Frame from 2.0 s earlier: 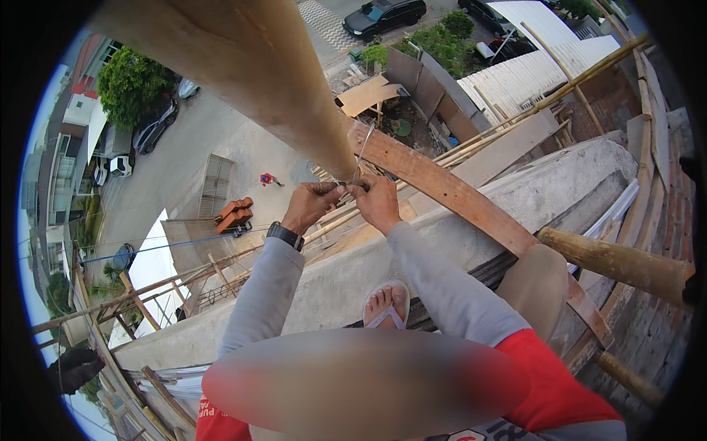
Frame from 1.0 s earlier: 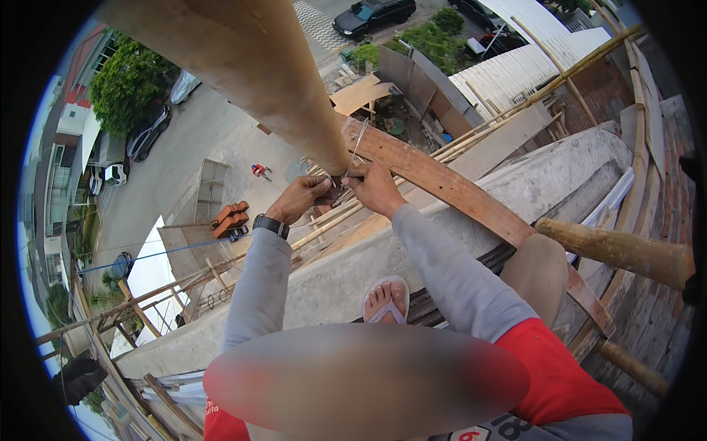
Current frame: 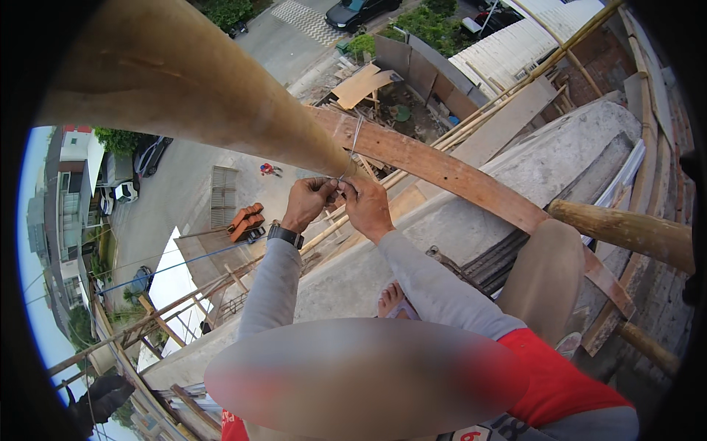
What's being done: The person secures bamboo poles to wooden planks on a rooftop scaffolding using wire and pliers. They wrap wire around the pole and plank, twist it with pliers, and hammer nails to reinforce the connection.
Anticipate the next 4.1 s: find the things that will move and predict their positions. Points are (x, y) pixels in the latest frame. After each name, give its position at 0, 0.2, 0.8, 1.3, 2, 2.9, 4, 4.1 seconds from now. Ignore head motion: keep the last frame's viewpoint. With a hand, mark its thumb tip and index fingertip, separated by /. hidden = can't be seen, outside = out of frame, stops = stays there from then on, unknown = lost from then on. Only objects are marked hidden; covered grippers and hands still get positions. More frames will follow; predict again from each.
long metal pliers: (447, 263) (447, 263) (447, 263) (430, 259) (405, 252) (335, 220) stops
left hand: (334, 182)/(336, 192) (335, 182)/(336, 192) (336, 182)/(333, 183) (333, 179)/(333, 187) (328, 175)/(335, 180) (333, 200)/(335, 194) (364, 271)/(332, 252) (367, 275)/(336, 255)
right hand: (343, 184)/(342, 181) (344, 186)/(340, 185) (343, 181)/(334, 183) (374, 211)/(378, 201) (416, 261)/(413, 254) (331, 225)/(327, 216) (318, 222)/(331, 221) (317, 224)/(332, 220)

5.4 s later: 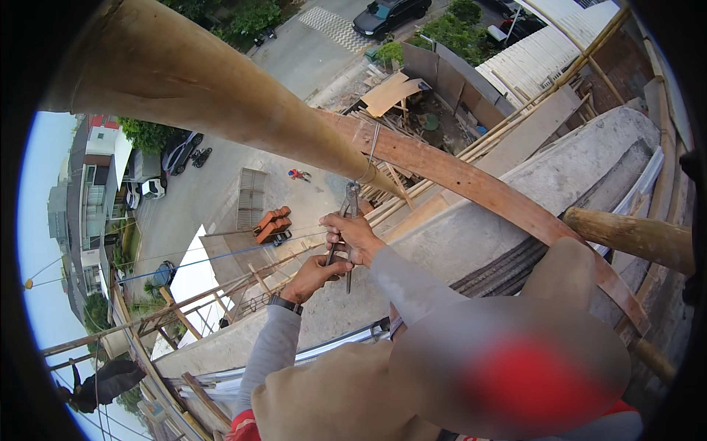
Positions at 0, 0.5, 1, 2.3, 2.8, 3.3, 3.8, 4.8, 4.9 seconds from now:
long metal pliers: (347, 220) (337, 214) (332, 201) (322, 208) (318, 212) (349, 223) (562, 276) (564, 325) (564, 325)
wire tie loop: (366, 171) (369, 172) (370, 165) (371, 160) (375, 152) stops
left hand: (350, 265)/(349, 263) (337, 264)/(330, 266) (314, 252)/(310, 234) (298, 247)/(299, 239) (304, 248)/(301, 228) (314, 254)/(321, 245) (416, 258)/(431, 275) (520, 216)/(526, 202) (520, 214)/(525, 197)
right hand: (322, 219)/(332, 225) (315, 205)/(326, 213) (308, 195)/(309, 204) (303, 199)/(312, 206) (316, 204)/(313, 212) (338, 229)/(327, 208) (564, 295)/(563, 290) (441, 418)/(449, 416) (426, 416)/(436, 413)

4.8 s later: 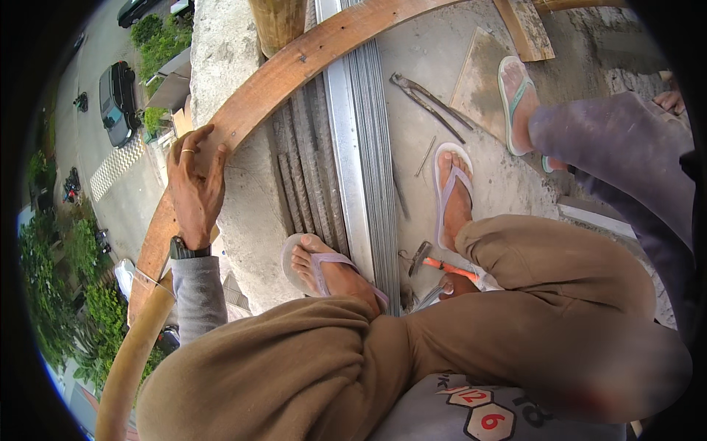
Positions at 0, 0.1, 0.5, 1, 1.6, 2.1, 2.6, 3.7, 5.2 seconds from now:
long piece of thin wire: hidden hidden hidden hidden outside outside outside (235, 128) (258, 79)
left hand: (222, 147)/(211, 131) (225, 141)/(211, 126) (215, 132)/(206, 124) (232, 117)/(231, 109) (215, 49)/(223, 41) (315, 47)/(350, 58) (217, 116)/(230, 104) (305, 135)/(305, 107) (296, 199)/(323, 205)
right hand: (488, 258)/(493, 247) (475, 276)/(479, 262) (459, 277)/(464, 263) (548, 146)/(545, 144) outside unknown

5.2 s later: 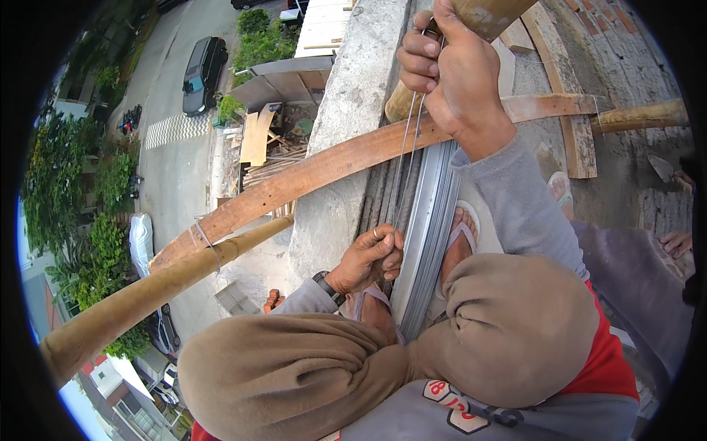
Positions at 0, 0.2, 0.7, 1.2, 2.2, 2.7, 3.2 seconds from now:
long metal pliers: hidden hidden hidden (492, 181) (410, 141) (400, 149) (408, 146)
long piece of thin wire: (410, 143) (407, 159) (395, 148) (367, 148) stops
left hand: (385, 232)/(400, 244) (379, 235)/(392, 245) (385, 158)/(386, 165) (355, 166)/(350, 170) (363, 164)/(355, 177) (365, 162)/(356, 179) (362, 163)/(362, 179)
right hand: (441, 6)/(420, 26) (457, 9)/(449, 38) (443, 124)/(429, 133) (492, 199)/(500, 190) (422, 166)/(429, 159) stops

